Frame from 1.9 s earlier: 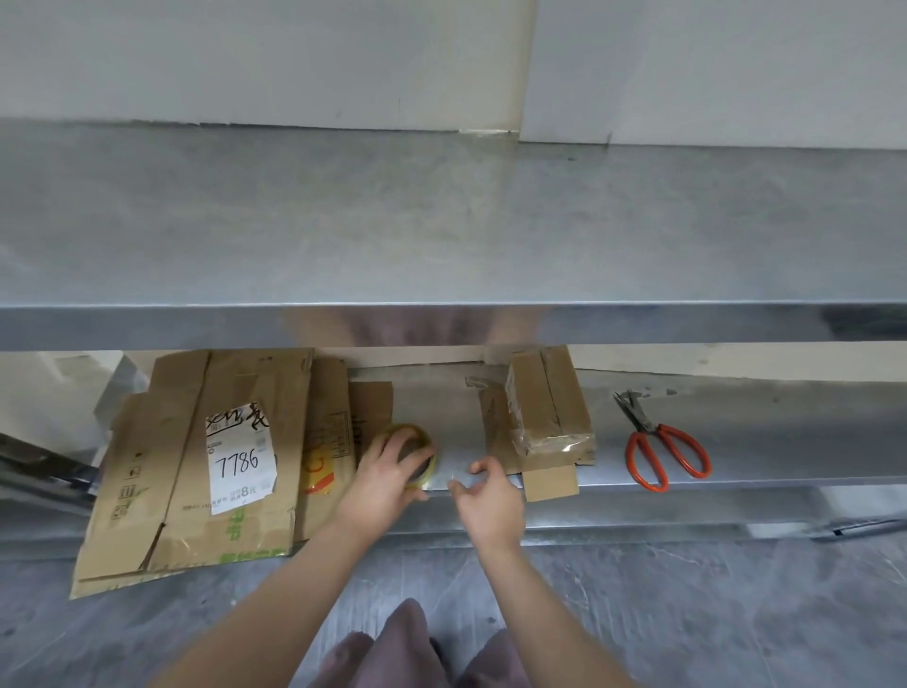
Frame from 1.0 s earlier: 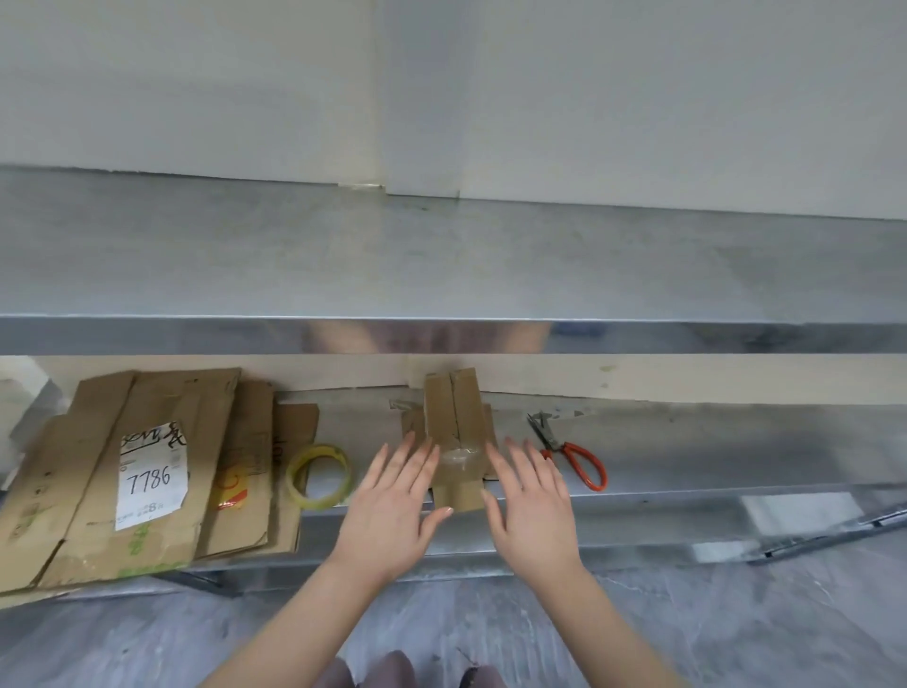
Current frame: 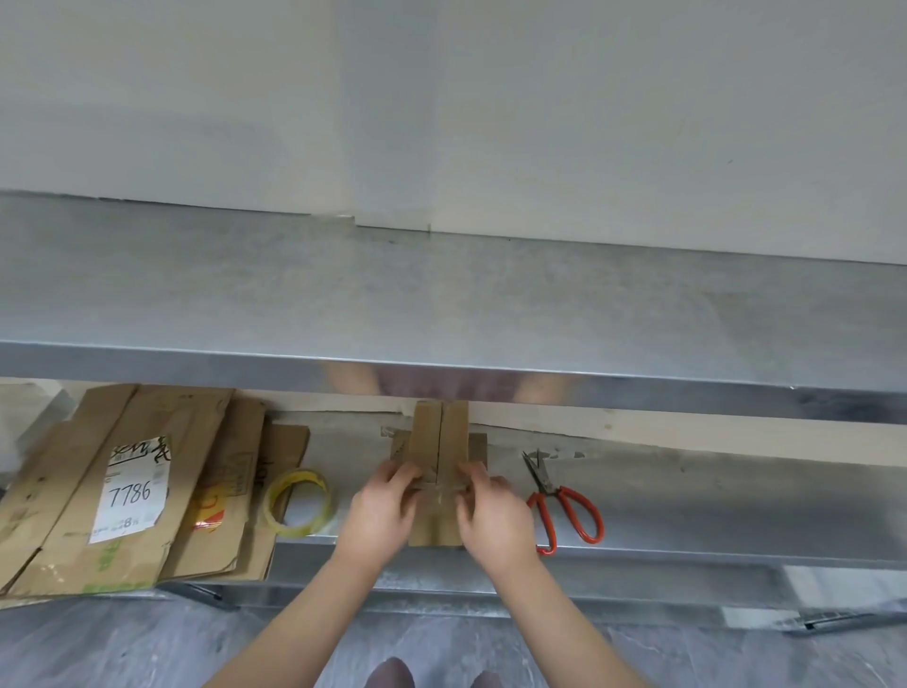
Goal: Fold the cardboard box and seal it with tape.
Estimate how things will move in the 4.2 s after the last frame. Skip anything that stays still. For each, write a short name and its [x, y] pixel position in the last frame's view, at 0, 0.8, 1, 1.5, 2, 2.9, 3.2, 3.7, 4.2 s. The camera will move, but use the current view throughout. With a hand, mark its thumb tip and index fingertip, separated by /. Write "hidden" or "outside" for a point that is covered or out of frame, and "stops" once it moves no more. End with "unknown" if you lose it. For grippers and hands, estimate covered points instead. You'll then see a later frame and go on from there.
small brown cardboard box: [439, 468] [441, 471] [442, 488] [438, 477] [448, 458] [463, 475] [534, 495] [796, 572] outside
left hand: [418, 499]/[422, 480] [425, 492]/[426, 470] [431, 483]/[419, 453] [417, 417]/[419, 407] [421, 501]/[395, 443] [356, 529]/[364, 462] [412, 535]/[432, 468] [661, 622]/[649, 546] [902, 606]/[857, 532]
right hand: [460, 497]/[458, 466] [452, 490]/[460, 467] [458, 490]/[470, 477] [480, 436]/[476, 431] [455, 510]/[478, 461] [444, 544]/[464, 539] [508, 568]/[539, 539] [793, 665]/[810, 632] outside

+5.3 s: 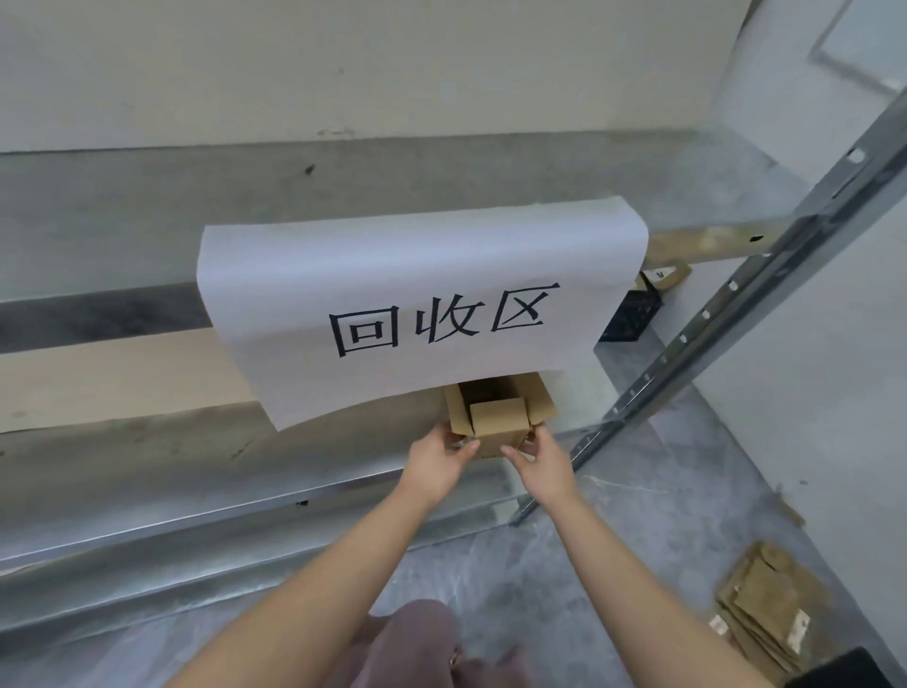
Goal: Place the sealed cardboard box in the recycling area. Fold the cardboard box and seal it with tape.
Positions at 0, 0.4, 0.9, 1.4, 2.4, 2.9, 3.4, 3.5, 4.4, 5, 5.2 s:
left hand: [478, 443]/[464, 437] [435, 477]/[436, 428] [118, 580]/[123, 504] outside outside outside outside outside outside outside outside
right hand: [498, 449]/[516, 439] [516, 478]/[544, 439] [214, 552]/[245, 490] outside outside outside outside outside outside outside outside

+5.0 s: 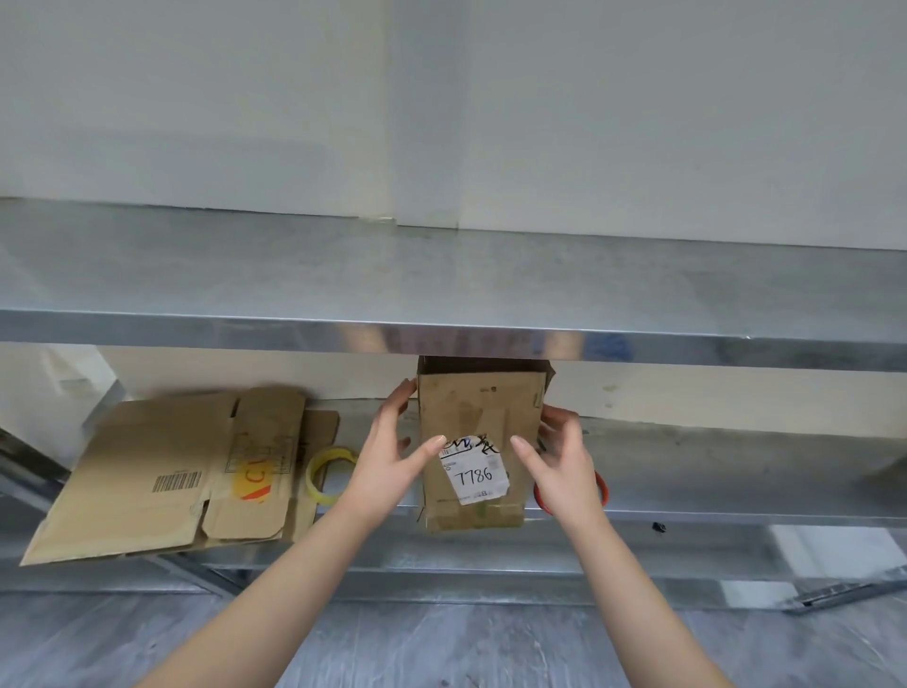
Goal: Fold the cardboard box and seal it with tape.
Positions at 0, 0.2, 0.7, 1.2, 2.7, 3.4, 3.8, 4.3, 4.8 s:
cardboard box with white 7786 label: [479, 443] [483, 445] [478, 458] [476, 470] [460, 451] [484, 443] [485, 447] [479, 449] [474, 464]
left hand: [451, 435]/[416, 379] [452, 432]/[418, 379] [440, 447]/[416, 398] [425, 439]/[430, 462] [439, 431]/[409, 375] [460, 419]/[444, 377] [464, 423]/[444, 374] [456, 448]/[436, 392] [450, 461]/[431, 407]
right hand: [509, 438]/[533, 411] [518, 440]/[547, 396] [509, 463]/[548, 411] [504, 459]/[535, 408] [494, 435]/[521, 389] [522, 412]/[523, 376] [528, 402]/[528, 369] [517, 427]/[522, 385] [512, 442]/[515, 405]

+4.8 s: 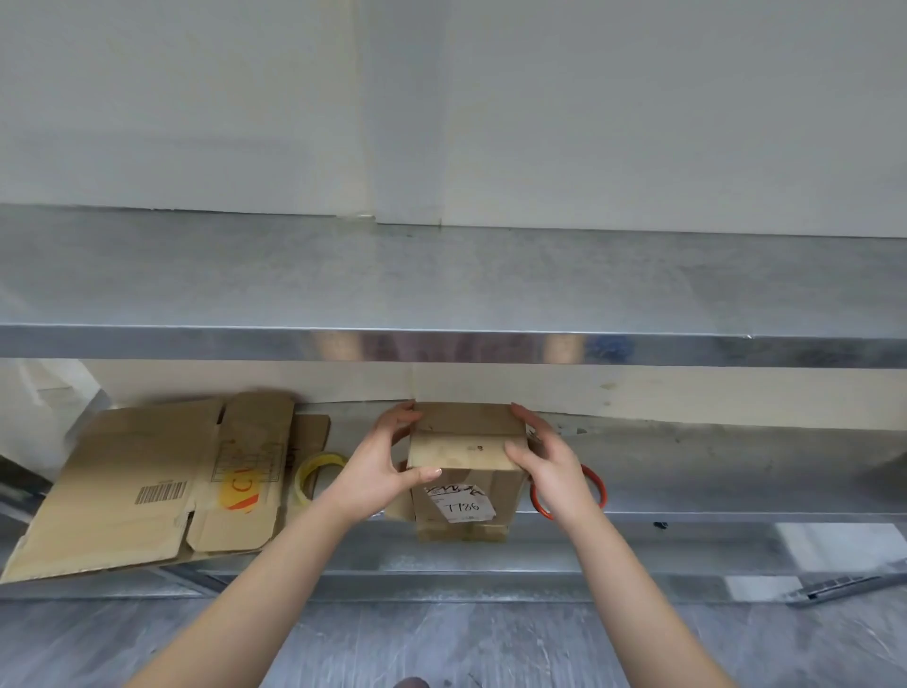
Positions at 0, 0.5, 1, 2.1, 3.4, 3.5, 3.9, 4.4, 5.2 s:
yellowish roll of tape: [322, 479] [322, 479] [322, 479] [322, 479] [345, 459] [368, 448] [423, 398] [426, 380] [452, 405]
left hand: [438, 469]/[419, 412] [437, 417]/[429, 387] [437, 433]/[430, 386] [311, 528]/[325, 500] [356, 480]/[353, 452] [384, 477]/[382, 437] [455, 418]/[439, 378] [452, 388]/[435, 383] [475, 399]/[451, 382]
right hand: [503, 448]/[506, 409] [489, 420]/[500, 385] [488, 432]/[505, 382] [381, 508]/[382, 488] [408, 465]/[438, 475] [434, 450]/[462, 453] [497, 397]/[506, 401] [519, 377]/[523, 396] [538, 424]/[531, 422]

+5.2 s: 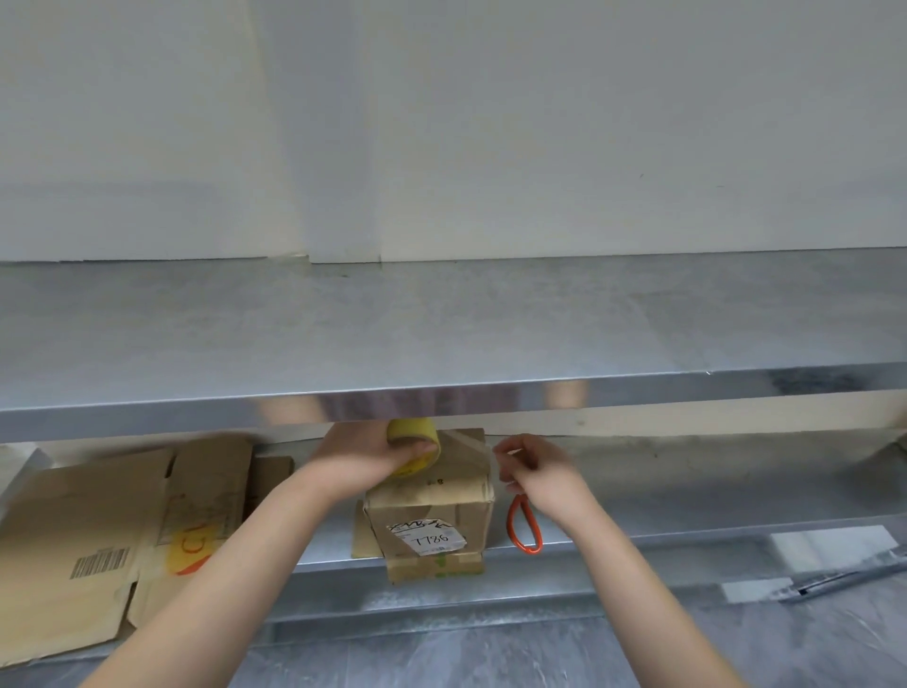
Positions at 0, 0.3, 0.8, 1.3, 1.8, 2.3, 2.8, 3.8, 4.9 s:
yellowish roll of tape: [412, 445] [412, 443] [412, 443] [368, 449] [318, 477] [324, 503] [314, 512] [302, 522] [287, 515]
red-handled scissors: [526, 514] [526, 514] [526, 514] [526, 514] [526, 514] [526, 514] [526, 514] [536, 500] [396, 652]
left hand: [433, 440]/[410, 421] [433, 439]/[411, 420] [438, 448]/[431, 418] [391, 445]/[366, 442] [343, 472]/[333, 449] [345, 494]/[342, 474] [340, 506]/[330, 482] [336, 514]/[321, 494] [321, 506]/[315, 478]
right hand: [506, 457]/[498, 456] [491, 465]/[503, 463] [460, 481]/[478, 454] [462, 484]/[478, 449] [460, 482]/[467, 465] [454, 482]/[462, 465] [452, 483]/[460, 464] [532, 535]/[547, 509] outside/[407, 680]

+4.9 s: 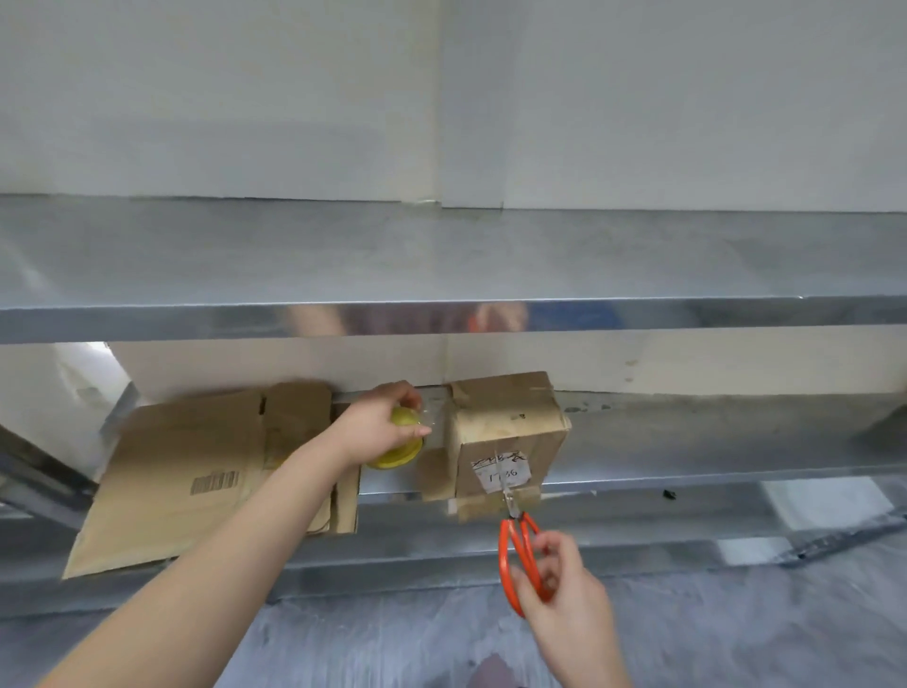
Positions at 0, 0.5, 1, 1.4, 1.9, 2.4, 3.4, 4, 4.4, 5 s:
yellowish roll of tape: [397, 437] [396, 436] [397, 433] [396, 428] [400, 433] [410, 440] [395, 435] [389, 401] [363, 410] [358, 445]
red-handled scissors: [517, 536] [458, 495] [458, 490] [461, 496] [605, 520] [601, 442] [607, 447] stops
left hand: [431, 428]/[421, 406] [431, 427]/[420, 408] [431, 425]/[421, 407] [429, 425]/[420, 405] [430, 427]/[421, 408] [439, 431]/[427, 413] [428, 419]/[416, 403] [405, 413]/[402, 395] [385, 424]/[374, 401] [382, 463]/[372, 438]
right hand: [509, 578]/[527, 559] [447, 500]/[456, 511] [451, 488]/[453, 501] [453, 492]/[467, 491] [611, 557]/[606, 512] [602, 463]/[612, 448] [520, 428]/[530, 396] [520, 431]/[529, 396] [518, 428]/[524, 396] [383, 485]/[397, 449]

